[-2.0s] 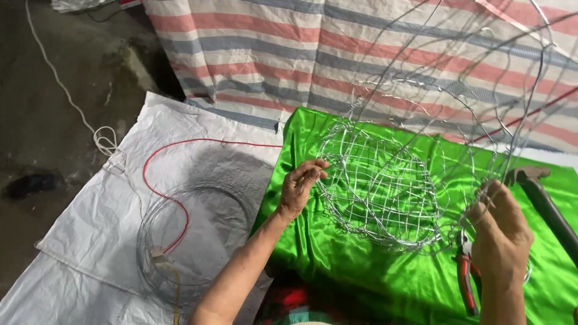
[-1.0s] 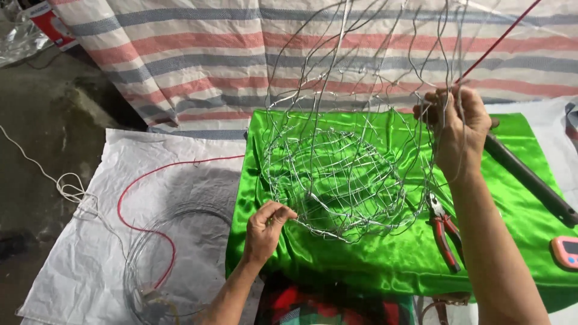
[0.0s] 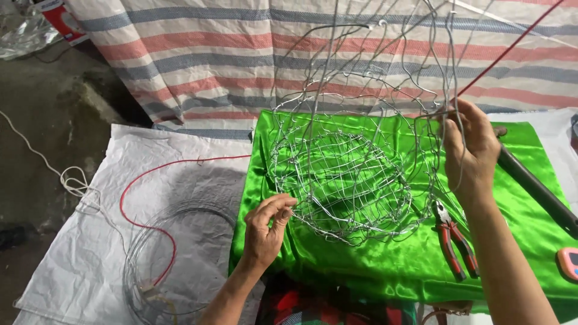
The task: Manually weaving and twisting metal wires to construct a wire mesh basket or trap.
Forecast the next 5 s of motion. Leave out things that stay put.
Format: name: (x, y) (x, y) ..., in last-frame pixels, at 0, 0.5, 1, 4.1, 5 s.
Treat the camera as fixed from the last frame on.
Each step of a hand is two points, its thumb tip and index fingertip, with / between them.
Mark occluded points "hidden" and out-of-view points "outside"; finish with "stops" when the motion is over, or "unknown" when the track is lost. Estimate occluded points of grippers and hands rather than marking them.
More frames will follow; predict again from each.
wire mesh basket: (350, 168) (335, 148) stops
long thin wire strand: hidden hidden hidden (221, 286) outside
left hand: (293, 210)/(294, 201) (308, 297)/(304, 287) (306, 287)/(306, 279) (223, 299)/(222, 295) outside
right hand: (445, 123)/(454, 100) (489, 180)/(494, 167) (497, 254)/(502, 244) (343, 302)/(342, 294) (502, 283)/(482, 273)

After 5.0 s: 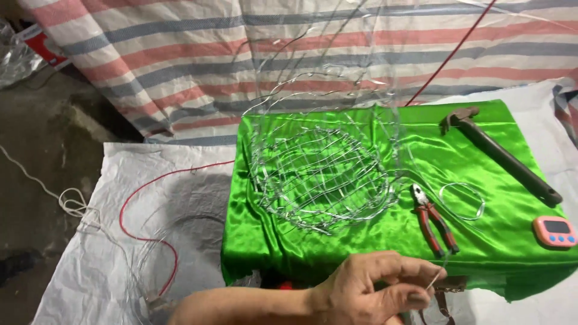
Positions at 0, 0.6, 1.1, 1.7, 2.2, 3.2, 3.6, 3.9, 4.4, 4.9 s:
red and black pliers: (431, 218) (431, 218) (431, 218) (431, 218) (431, 218) (431, 218) (388, 226) (391, 227) (400, 263) (394, 282)
long thin wire strand: (436, 276) (416, 237) (392, 229) (393, 232) (393, 244) (383, 226) (378, 217) (379, 215) (386, 205) (388, 204)
left hand: (419, 302)/(437, 278) (342, 304)/(346, 295) (337, 291)/(337, 287) (318, 292)/(321, 285) (308, 296)/(309, 290) (322, 282)/(322, 280) (323, 283)/(324, 283) (324, 280)/(324, 279) (326, 278)/(327, 274) (331, 280)/(333, 276)
right hand: (385, 290)/(374, 284) (474, 170)/(462, 168) (372, 251)/(366, 220) (399, 217)/(395, 196) (499, 173)/(485, 176) (400, 227)/(403, 221) (379, 244)/(392, 241) (388, 242)/(399, 241) (418, 265)/(392, 256) (416, 282)/(395, 281)

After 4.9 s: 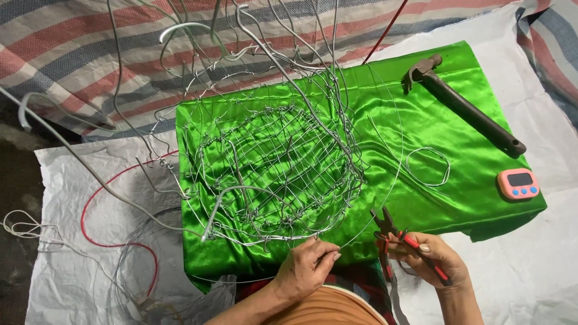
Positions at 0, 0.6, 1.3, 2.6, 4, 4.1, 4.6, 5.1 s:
red and black pliers: (397, 241) (377, 258) (370, 259) (369, 261) (352, 272) (351, 273) (355, 270) (360, 267)
long thin wire strand: (399, 167) (401, 165) (408, 162) (400, 162) (388, 171) (398, 167) (394, 165) (394, 165)
left hand: (335, 256)/(337, 252) (339, 253)/(340, 249) (342, 253)/(344, 248) (343, 254)/(344, 250) (334, 268)/(326, 272) (334, 268)/(325, 273) (331, 260)/(330, 260) (336, 260)/(339, 257)
right hand: (426, 248)/(402, 246) (398, 273)/(383, 265) (389, 277)/(385, 279) (374, 279)/(358, 265) (350, 287)/(346, 275) (349, 287)/(345, 280) (353, 290)/(345, 281) (356, 291)/(351, 284)

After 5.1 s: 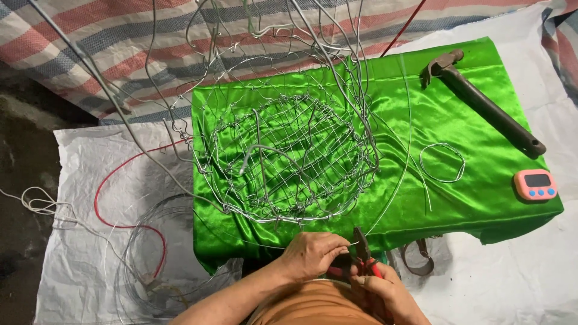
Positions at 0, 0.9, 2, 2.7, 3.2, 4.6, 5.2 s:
red and black pliers: (366, 258) (360, 253) (465, 177) (458, 192) stops
long thin wire strand: (408, 153) (408, 153) (408, 153) (406, 150) (395, 146) outside outside
left hand: (342, 250)/(345, 247) (277, 285)/(275, 283) (287, 282)/(284, 278) (307, 265)/(306, 259) (322, 266)/(322, 264) (354, 295)/(359, 292) (241, 216)/(209, 194)
right hand: (360, 282)/(355, 276) (364, 269)/(348, 256) (456, 187)/(474, 188) (409, 172)/(418, 172) (407, 170)/(419, 158) (463, 261)/(452, 262) (374, 237)/(373, 229)

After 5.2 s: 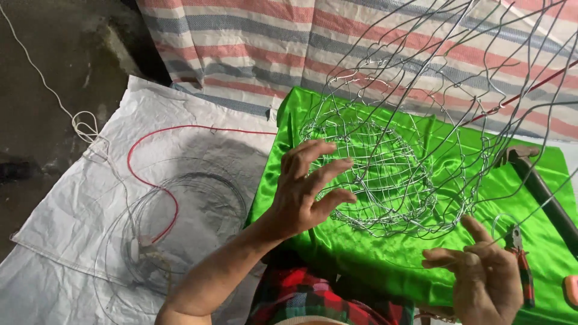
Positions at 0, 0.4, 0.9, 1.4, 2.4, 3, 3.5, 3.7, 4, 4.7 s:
wire mesh basket: (390, 157) (395, 152) (393, 157) (400, 168) (402, 165) (398, 164) (398, 164) (398, 164) (399, 165) (408, 163)
long thin wire strand: (420, 267) (424, 256) (432, 240) (421, 248) (395, 266) (367, 236) (371, 236) (373, 234) (377, 233) (399, 245)
left hand: (357, 195)/(348, 162) (370, 196)/(366, 156) (392, 175)/(385, 173) (432, 225)/(430, 195) (359, 220)/(355, 210) (342, 243)/(344, 234) (347, 243)/(352, 234) (352, 249)/(355, 240) (365, 235)/(369, 222) (414, 225)/(419, 201)
right hand: (465, 263)/(468, 254) (442, 252)/(443, 239) (456, 244)/(461, 216) (479, 238)/(483, 233) (432, 294)/(431, 276) (397, 261)/(396, 255) (393, 262)/(397, 252) (395, 255)/(399, 244) (392, 250)/(401, 241) (413, 252)/(436, 244)

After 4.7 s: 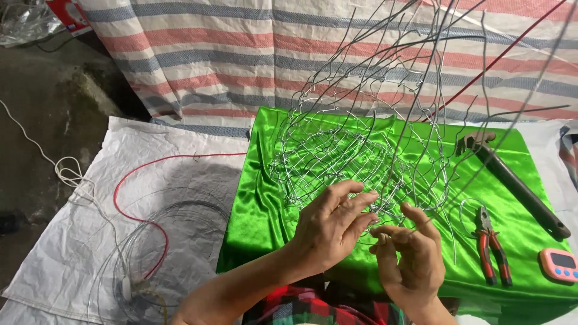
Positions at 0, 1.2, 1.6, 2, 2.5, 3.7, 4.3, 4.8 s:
wire mesh basket: (363, 161) (365, 157) (360, 157) (359, 157) (360, 157) (357, 153) (353, 154) (352, 153)
long thin wire strand: (370, 238) (363, 223) (364, 220) (363, 220) (366, 219) (370, 214) stops
left hand: (373, 215)/(373, 193) (343, 197)/(340, 194) (334, 181)/(329, 154) (328, 175)/(327, 153) (333, 177)/(328, 158) (366, 218)/(357, 206) (362, 213)/(356, 188) (360, 214)/(357, 191)
right hand: (381, 243)/(398, 231) (379, 217)/(385, 206) stops

